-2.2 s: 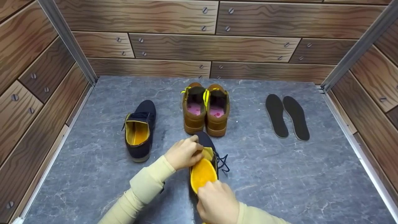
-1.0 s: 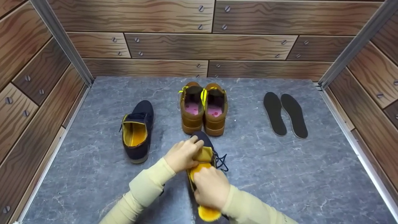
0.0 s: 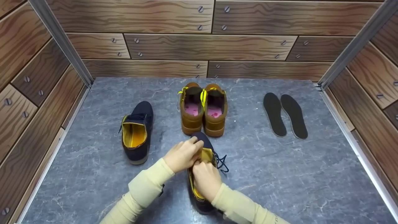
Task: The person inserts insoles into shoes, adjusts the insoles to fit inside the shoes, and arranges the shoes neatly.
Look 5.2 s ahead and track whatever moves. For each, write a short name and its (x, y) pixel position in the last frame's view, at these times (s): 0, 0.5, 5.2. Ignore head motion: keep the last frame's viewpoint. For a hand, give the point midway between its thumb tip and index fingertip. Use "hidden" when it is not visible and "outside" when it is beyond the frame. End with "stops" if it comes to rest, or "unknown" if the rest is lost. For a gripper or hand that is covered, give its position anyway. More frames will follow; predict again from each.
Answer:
yellow insole: (199, 189) hidden (202, 176)
right hand: (203, 171) (204, 175) (206, 200)

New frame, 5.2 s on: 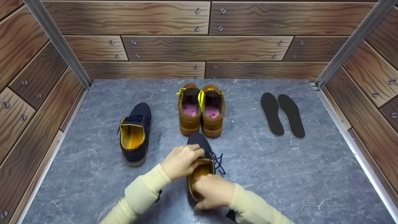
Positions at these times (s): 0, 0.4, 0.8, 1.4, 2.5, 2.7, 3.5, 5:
navy shoe with yellow lining: (201, 169) (202, 172) (198, 174) (165, 154) (162, 128) (161, 128) (158, 124) (159, 121)
yellow insole: (200, 177) (154, 129) stops
navy shoe with yellow lining: (135, 134) (135, 134) (135, 134) (135, 134) (135, 134) (134, 131) (133, 127) (135, 126)
left hand: (206, 161) (202, 162) (195, 167) (162, 148) (157, 123) (153, 133) (153, 123) (199, 120)
right hand: (205, 200) (213, 163) (212, 166) (182, 148) (174, 119) (175, 119) (172, 115) (214, 111)

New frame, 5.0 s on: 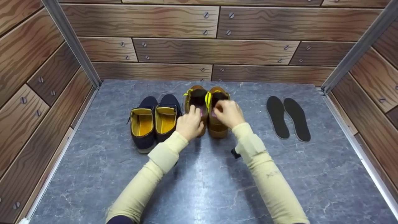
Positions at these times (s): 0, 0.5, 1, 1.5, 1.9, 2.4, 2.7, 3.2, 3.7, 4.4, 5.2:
brown shoe with yellow laces: (196, 110) (196, 110) (196, 111) (194, 114) (194, 115) (194, 113) (193, 109) (192, 100) (194, 103) (206, 161) (211, 178)
left hand: (205, 120) (207, 124) (205, 125) (203, 129) (204, 133) (204, 132) (204, 128) (205, 120) (207, 129) (220, 188) (226, 213)
right hand: (220, 112) (219, 123) (210, 121) (209, 126) (210, 129) (210, 128) (210, 124) (210, 115) (213, 125) (229, 186) (232, 202)

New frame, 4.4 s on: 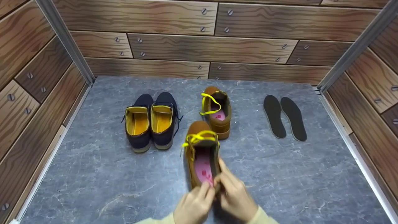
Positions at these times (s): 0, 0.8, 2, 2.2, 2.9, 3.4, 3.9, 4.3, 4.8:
brown shoe with yellow laces: (203, 162) (208, 178) (210, 180) stops
black insole: (274, 116) (274, 116) (274, 115) (274, 115) (273, 124) (273, 125) (276, 118) (270, 111) (259, 123)
left hand: (217, 189) (223, 214) (213, 164) (213, 160) (213, 154) stops
right hand: (226, 187) (228, 203) (276, 122) (274, 125) (273, 133) (273, 132) (275, 124) (271, 120) (262, 134)

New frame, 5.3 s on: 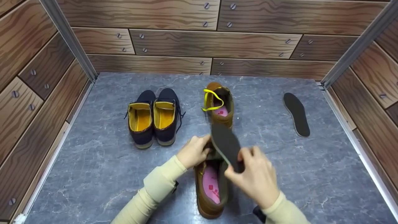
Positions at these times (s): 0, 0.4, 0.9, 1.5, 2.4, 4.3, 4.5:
black insole: (231, 156) (222, 161) (221, 161) (227, 182) (217, 190) hidden hidden
right hand: (240, 165) (227, 167) (222, 164) (225, 179) (215, 195) (212, 170) unknown

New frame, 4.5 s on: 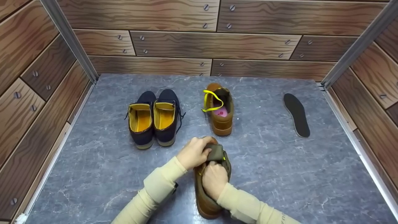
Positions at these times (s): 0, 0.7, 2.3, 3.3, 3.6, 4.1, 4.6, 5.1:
brown shoe with yellow laces: (212, 178) (212, 176) (212, 176) (211, 177) (205, 172) (193, 139) (191, 117) (193, 118)
black insole: hidden (212, 173) (213, 178) (194, 119) stops
left hand: (219, 148) (219, 147) (215, 163) (208, 165) (203, 159) (191, 129) (191, 109) (194, 108)

